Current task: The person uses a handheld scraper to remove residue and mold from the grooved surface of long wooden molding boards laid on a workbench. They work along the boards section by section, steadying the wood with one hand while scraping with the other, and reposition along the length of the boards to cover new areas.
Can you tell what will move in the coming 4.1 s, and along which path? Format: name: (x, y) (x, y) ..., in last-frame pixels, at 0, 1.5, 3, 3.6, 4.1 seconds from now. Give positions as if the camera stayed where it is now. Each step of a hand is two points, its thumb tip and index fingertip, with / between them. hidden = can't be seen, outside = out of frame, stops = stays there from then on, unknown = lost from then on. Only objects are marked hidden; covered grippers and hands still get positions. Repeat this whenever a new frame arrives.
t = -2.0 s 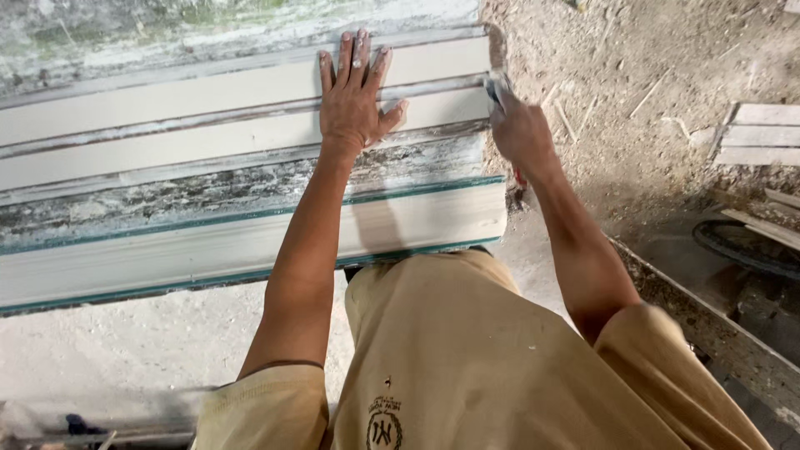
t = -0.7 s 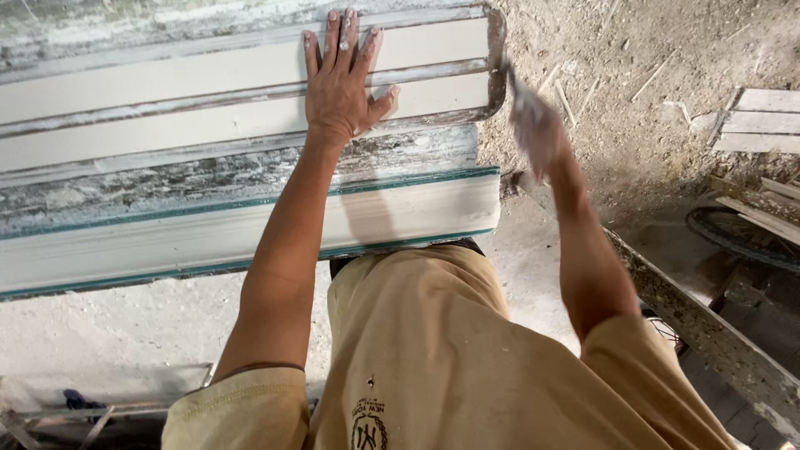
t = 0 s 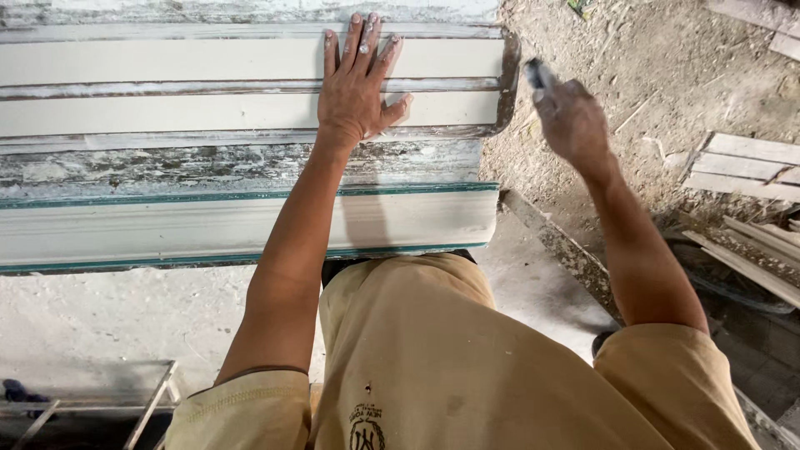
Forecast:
metal scraper with red handle end: (550, 95) (436, 7) (319, 9) outside outside
left hand: (410, 96)/(395, 37) (263, 48)/(196, 26) (186, 36)/(138, 25) (175, 34)/(121, 27) (151, 22)/(83, 9)
right hand: (541, 91)/(546, 63) (424, 38)/(427, 11) (297, 31)/(301, 9) (213, 16)/(218, 0) (220, 7)/outside

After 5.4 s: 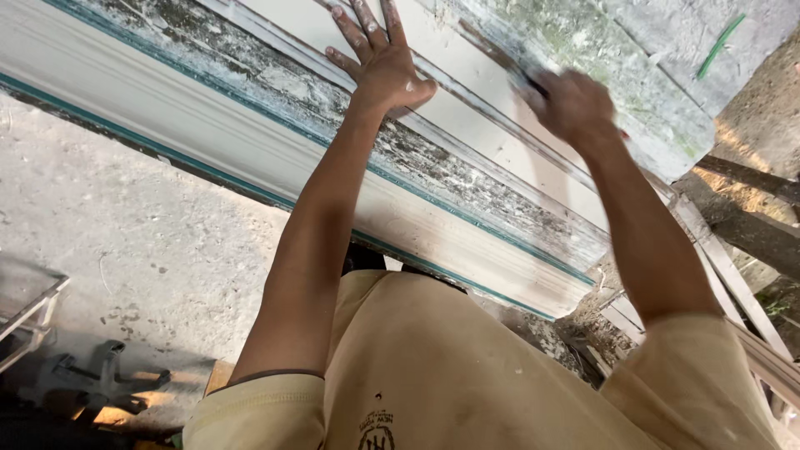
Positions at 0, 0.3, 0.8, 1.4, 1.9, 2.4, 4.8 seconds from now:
metal scraper with red handle end: (552, 99) (495, 47) (494, 48) (545, 92) (653, 199) (662, 220) (583, 185)
left hand: (433, 86)/outside (433, 89)/outside (437, 89)/outside (428, 99)/(371, 7) (407, 100)/(349, 2) (391, 93)/outside (448, 117)/(421, 95)
right hand: (516, 93)/(529, 75) (465, 48)/(474, 29) (458, 46)/(474, 29) (514, 87)/(521, 77) (628, 186)/(633, 162) (649, 205)/(643, 191) (566, 194)/(567, 171)

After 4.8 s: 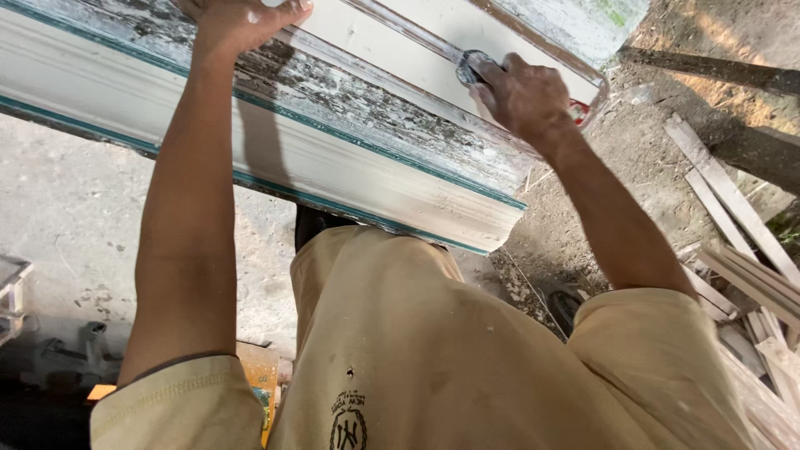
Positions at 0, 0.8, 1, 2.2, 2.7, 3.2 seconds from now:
metal scraper with red handle end: (502, 82) (545, 104) (415, 32) outside outside outside
right hand: (482, 97)/(483, 68) (500, 100)/(505, 75) (389, 45)/(398, 21) (349, 3)/outside outside outside

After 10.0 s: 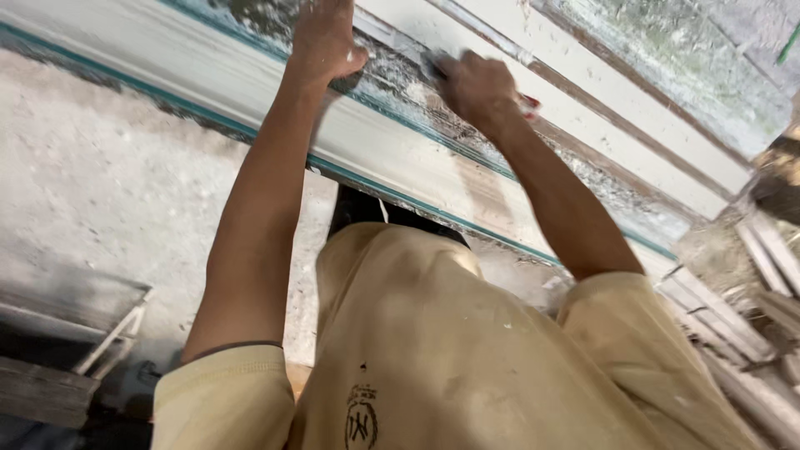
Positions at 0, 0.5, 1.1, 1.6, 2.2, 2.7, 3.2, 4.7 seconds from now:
metal scraper with red handle end: (465, 80) (446, 79) (423, 53) (423, 75) (370, 52) (395, 46) (397, 53) outside
left hand: (365, 46)/outside (354, 50)/(346, 16) (353, 44)/outside (262, 1)/outside (248, 4)/outside (244, 6)/outside (238, 3)/outside outside
right hand: (444, 82)/(449, 77) (425, 76)/(429, 73) (397, 57)/(399, 43) (392, 71)/(400, 64) (345, 47)/(354, 46) (356, 40)/(371, 36) (354, 41)/(363, 35) outside

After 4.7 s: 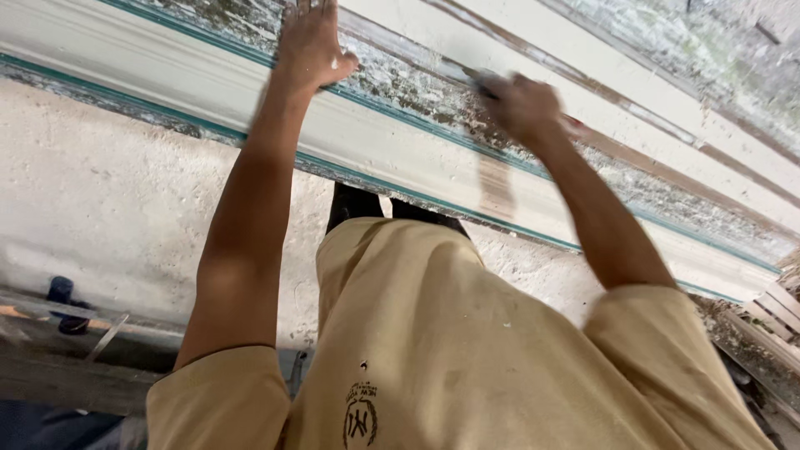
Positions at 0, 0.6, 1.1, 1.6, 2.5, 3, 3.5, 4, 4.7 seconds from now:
metal scraper with red handle end: (510, 99) (494, 96) (453, 74) (390, 39) (467, 96) (429, 75) (373, 46) outside (325, 44)
right hand: (488, 101)/(493, 89) (461, 93)/(466, 79) (419, 69)/(430, 66) (357, 31)/(364, 26) (421, 84)/(433, 69) (383, 64)/(393, 51) (324, 37)/(329, 21) outside (278, 30)/(286, 9)

